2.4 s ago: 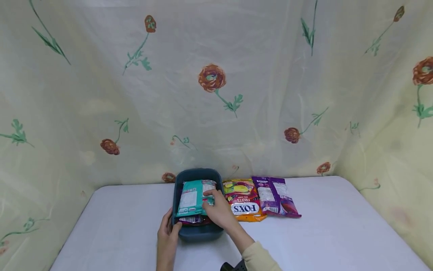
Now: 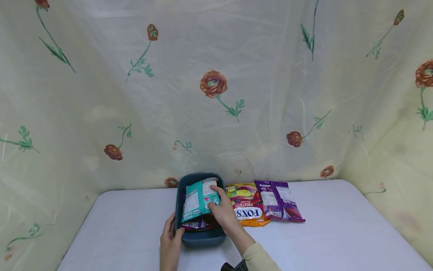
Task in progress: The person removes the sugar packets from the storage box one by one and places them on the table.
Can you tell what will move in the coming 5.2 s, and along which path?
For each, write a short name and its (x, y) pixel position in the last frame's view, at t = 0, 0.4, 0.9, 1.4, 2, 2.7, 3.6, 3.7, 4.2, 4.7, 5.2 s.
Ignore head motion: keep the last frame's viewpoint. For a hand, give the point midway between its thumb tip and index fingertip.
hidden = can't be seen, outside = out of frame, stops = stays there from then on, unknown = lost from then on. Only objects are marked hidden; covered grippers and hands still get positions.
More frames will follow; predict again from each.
teal candy packet: (201, 199) (202, 198) (206, 199) (210, 201) (216, 205) (220, 212) (227, 216) (227, 216) (229, 217) (233, 219) (237, 220)
right hand: (218, 190) (219, 190) (225, 190) (230, 192) (236, 196) (241, 202) (248, 207) (248, 208) (251, 210) (254, 212) (258, 213)

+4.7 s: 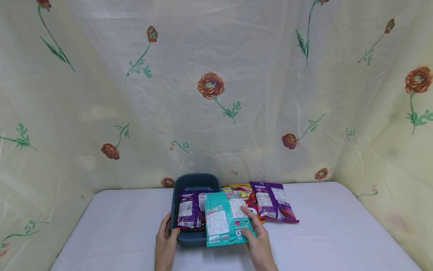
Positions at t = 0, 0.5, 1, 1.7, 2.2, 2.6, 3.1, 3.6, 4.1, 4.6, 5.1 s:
teal candy packet: (228, 218) (232, 219) (242, 222) (249, 228) (250, 234) (250, 238) stops
right hand: (249, 212) (253, 213) (262, 217) (269, 222) (270, 228) (268, 233) (268, 235) (271, 231) (240, 211) (213, 202) (209, 200)

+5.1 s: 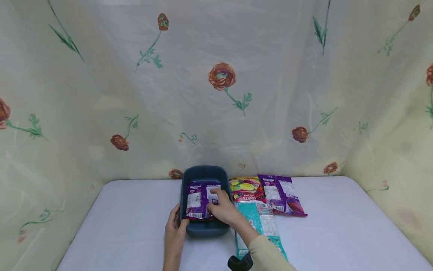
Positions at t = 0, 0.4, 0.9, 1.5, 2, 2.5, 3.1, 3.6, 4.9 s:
purple candy packet: (204, 201) (203, 201) (202, 202) (201, 202) (203, 202) (203, 201) (211, 200) (216, 202) (229, 205)
right hand: (218, 193) (217, 193) (216, 191) (214, 193) (216, 192) (217, 190) (227, 188) (233, 190) (250, 194)

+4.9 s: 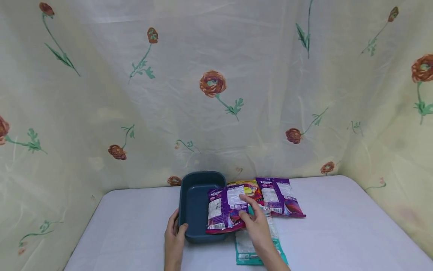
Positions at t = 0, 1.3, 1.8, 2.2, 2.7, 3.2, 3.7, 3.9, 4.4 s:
purple candy packet: (227, 209) (248, 213) (257, 217) (270, 227) (289, 230) (292, 230) (293, 231) stops
right hand: (247, 196) (268, 203) (276, 205) (290, 214) (310, 219) (314, 221) (314, 222) stops

